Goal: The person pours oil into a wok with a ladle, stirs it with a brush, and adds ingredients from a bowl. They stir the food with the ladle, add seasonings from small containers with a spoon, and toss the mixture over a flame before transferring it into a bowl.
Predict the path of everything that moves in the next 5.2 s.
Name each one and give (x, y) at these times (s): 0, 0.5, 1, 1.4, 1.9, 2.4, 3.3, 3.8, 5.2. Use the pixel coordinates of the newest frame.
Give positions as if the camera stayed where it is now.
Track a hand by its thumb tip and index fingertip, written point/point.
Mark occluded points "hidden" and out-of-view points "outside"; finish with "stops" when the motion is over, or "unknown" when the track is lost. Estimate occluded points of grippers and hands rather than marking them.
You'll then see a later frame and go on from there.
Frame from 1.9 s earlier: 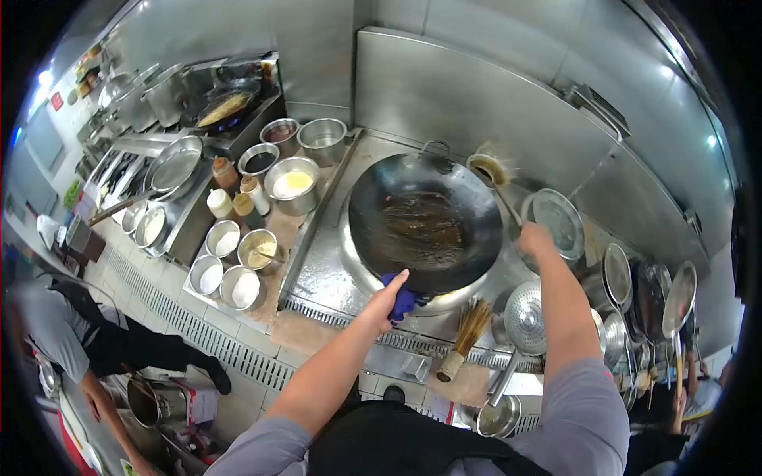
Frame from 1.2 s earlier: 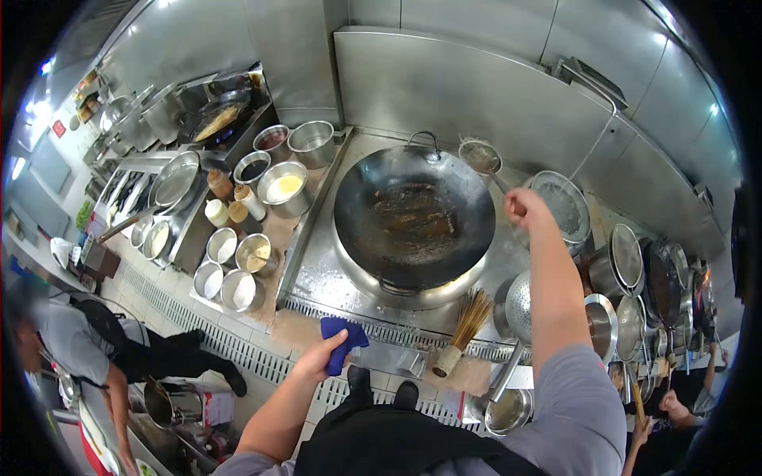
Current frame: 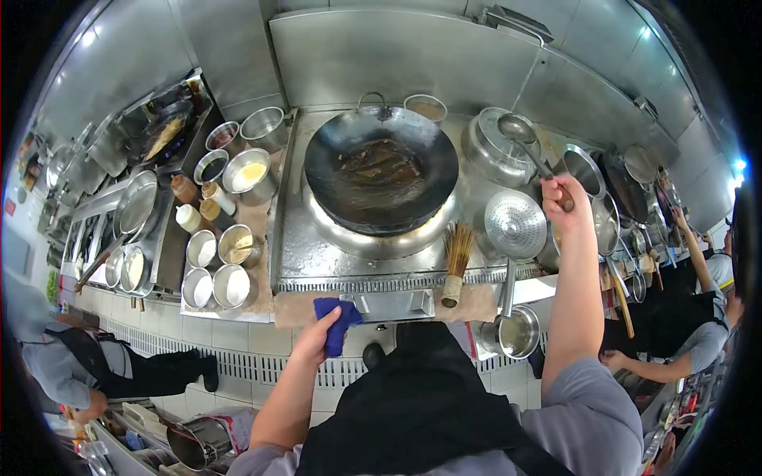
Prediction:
blue cloth: (338, 321) (378, 254) (372, 246) (341, 290) (328, 302) (322, 306) (322, 306) (323, 298) (327, 312)
steel ladle with wooden grip: (535, 158) (486, 194) (541, 153) (533, 147) (485, 165) (533, 146) (542, 134) (539, 157) (384, 218)
left hand: (337, 308)/(342, 312) (366, 227)/(381, 237) (379, 225)/(377, 227) (354, 269)/(351, 271) (338, 312)/(322, 304) (330, 310)/(316, 301) (341, 321)/(332, 320) (349, 303)/(340, 298) (350, 282)/(351, 271)
right hand: (556, 177)/(550, 179) (521, 251)/(513, 243) (542, 186)/(543, 189) (555, 162)/(548, 164) (531, 204)/(517, 202) (537, 188)/(536, 188) (540, 167)/(540, 169) (551, 164)/(553, 169) (388, 252)/(379, 259)

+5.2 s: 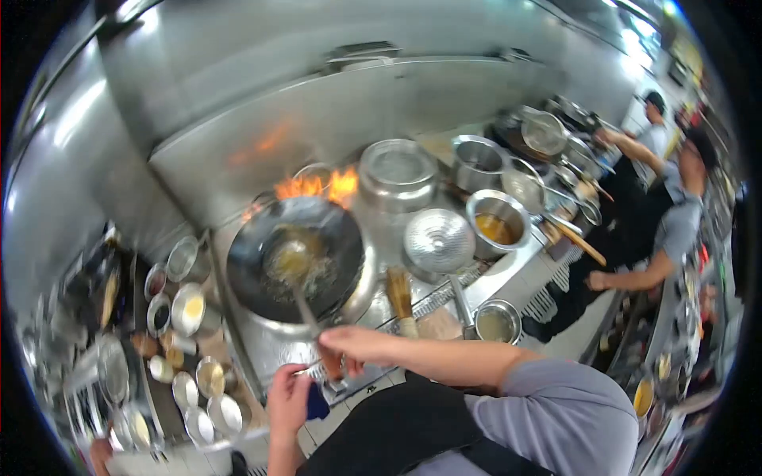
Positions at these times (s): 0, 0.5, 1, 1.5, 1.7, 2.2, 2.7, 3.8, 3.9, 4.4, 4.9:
steel ladle with wooden grip: (306, 312) (350, 266) (337, 270) (308, 280) (307, 280) (305, 284) (306, 284) (278, 299) (270, 306) (263, 319) (258, 315)
bamboo wok brush: (401, 302) (401, 302) (401, 302) (401, 302) (401, 302) (401, 302) (401, 302) (410, 309) (415, 288) (292, 269) (292, 266)
left hand: (307, 377)/(303, 367) (342, 296)/(329, 282) (370, 292)/(347, 274) (338, 305)/(322, 297) (335, 306)/(320, 301) (330, 306)/(318, 307) (334, 306)/(322, 315) (287, 365)/(271, 342) (271, 367)/(258, 347) (251, 375)/(243, 366) (248, 370)/(240, 358)
right hand: (322, 340)/(322, 345) (443, 341)/(438, 339) (482, 328)/(478, 320) (481, 319)/(477, 310) (480, 323)/(475, 314) (482, 325)/(477, 316) (437, 336)/(435, 324) (412, 316)/(414, 320) (433, 298)/(431, 292) (320, 260)/(314, 256) (311, 253)/(307, 251)

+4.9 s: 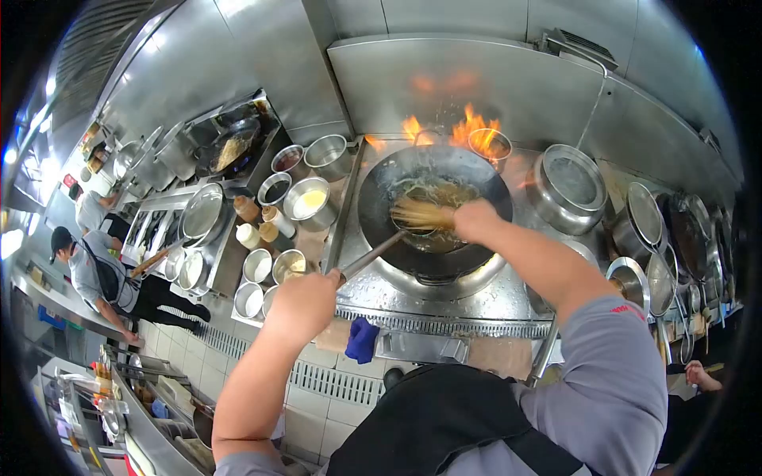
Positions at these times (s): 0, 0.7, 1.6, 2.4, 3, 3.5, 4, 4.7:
steel ladle with wooden grip: (374, 255) (357, 257) (372, 228) (540, 318) (535, 330) stops
bamboo wok brush: (430, 217) (455, 160) (479, 224) (570, 330) (557, 338) (543, 333) stops
left hand: (329, 293)/(330, 277) (295, 291)/(291, 283) (348, 312)/(342, 317) (497, 360)/(502, 347) (479, 363)/(487, 340) (466, 361)/(472, 345) stops
right hand: (456, 217)/(452, 212) (480, 201)/(482, 180) (500, 268)/(506, 231) (548, 371)/(571, 353) (543, 375)/(562, 354) (532, 371)/(549, 349) (529, 372)/(546, 353) (528, 371)/(540, 359)

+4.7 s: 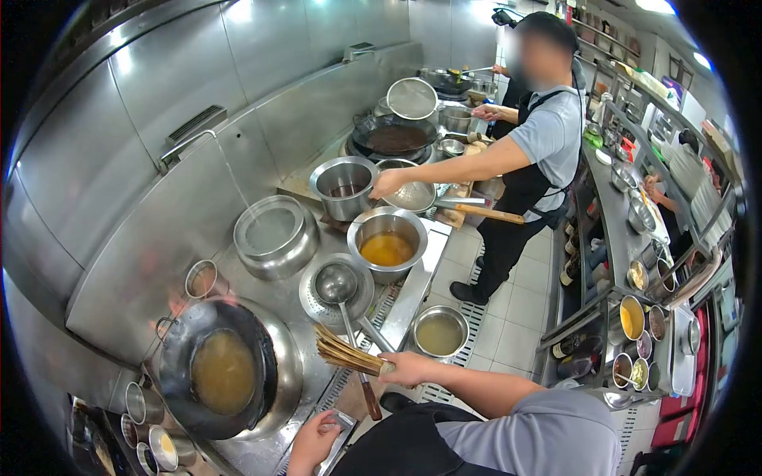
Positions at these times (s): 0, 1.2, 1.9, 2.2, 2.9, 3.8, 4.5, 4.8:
bamboo wok brush: (354, 355) (204, 425) (206, 404) (188, 393) (189, 362) (195, 405) (191, 357) (213, 358)
left hand: (339, 429)/(330, 413) outside (256, 450)/(232, 437) (268, 444)/(248, 429) (269, 446)/(244, 429) outside outside outside
right hand: (379, 380)/(381, 358) (211, 411)/(211, 409) (216, 400)/(221, 396) (201, 392)/(203, 387) (209, 364)/(213, 360) (210, 401)/(213, 398) (212, 359)/(214, 356) (231, 363)/(237, 361)

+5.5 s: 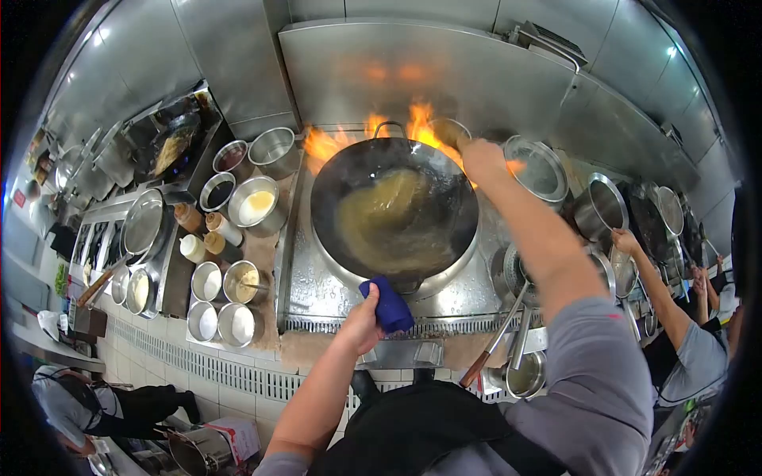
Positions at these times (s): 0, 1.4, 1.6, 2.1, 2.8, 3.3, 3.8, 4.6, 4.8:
large black wok: (394, 209) (396, 209) (385, 203) (374, 199) (376, 215) (394, 202) (398, 209) stops
blue cloth: (389, 305) (363, 287) (346, 278) (347, 275) (346, 307) (360, 307) (367, 327) (392, 302) (395, 303)
bamboo wok brush: (456, 140) (444, 289) (442, 283) (452, 286) (446, 321) (499, 294) (420, 265) (382, 171) (383, 218)
left hand: (371, 283)/(391, 291) (370, 269)/(379, 279) (353, 260)/(363, 267) (365, 263)/(366, 269) (371, 300)/(369, 296) (393, 309)/(389, 295) (394, 323)/(385, 306) (387, 289)/(390, 288) (387, 284)/(390, 285)
right hand: (466, 157)/(468, 149) (459, 343)/(465, 303) (460, 338)/(461, 299) (470, 333)/(467, 298) (462, 366)/(469, 326) (514, 347)/(515, 314) (452, 306)/(449, 277) (379, 193)/(391, 176) (413, 239)/(398, 216)

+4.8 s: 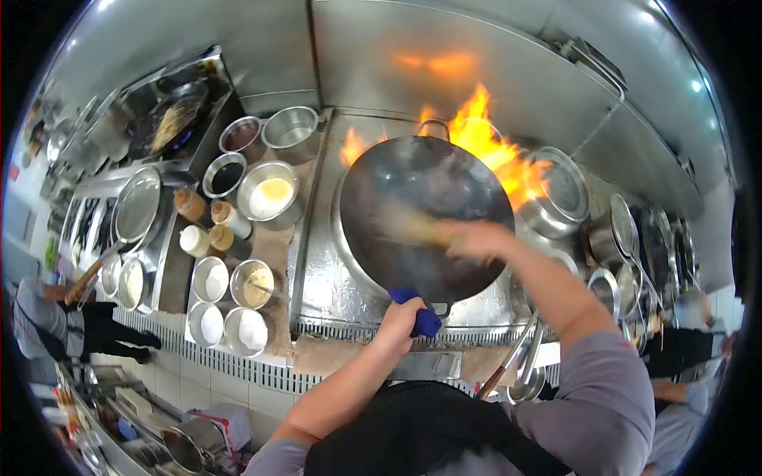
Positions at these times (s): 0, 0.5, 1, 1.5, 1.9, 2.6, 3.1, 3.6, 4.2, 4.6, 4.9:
blue cloth: (418, 313) (409, 313) (408, 310) (372, 337) (343, 358) (338, 361) stops
bamboo wok brush: (419, 227) (460, 218) (522, 202) (479, 328) (475, 334) stops
small steel bowl of pale food chunks: outside outside outside outside outside outside outside outside outside outside (503, 464)
left hand: (422, 302)/(423, 302) (417, 301)/(416, 301) (416, 287)/(420, 291) (362, 342)/(349, 328) (360, 370)/(340, 349) (432, 380)/(427, 377) (436, 352)/(437, 355) (435, 422)/(429, 416) (387, 463)/(380, 447) outside (481, 460)/(475, 457)
right hand: (452, 255)/(436, 226) (471, 232)/(466, 216) (534, 239)/(537, 222) (463, 360)/(482, 339) (471, 434)/(490, 415) outside outside outside outside outside (518, 456)/(515, 455)

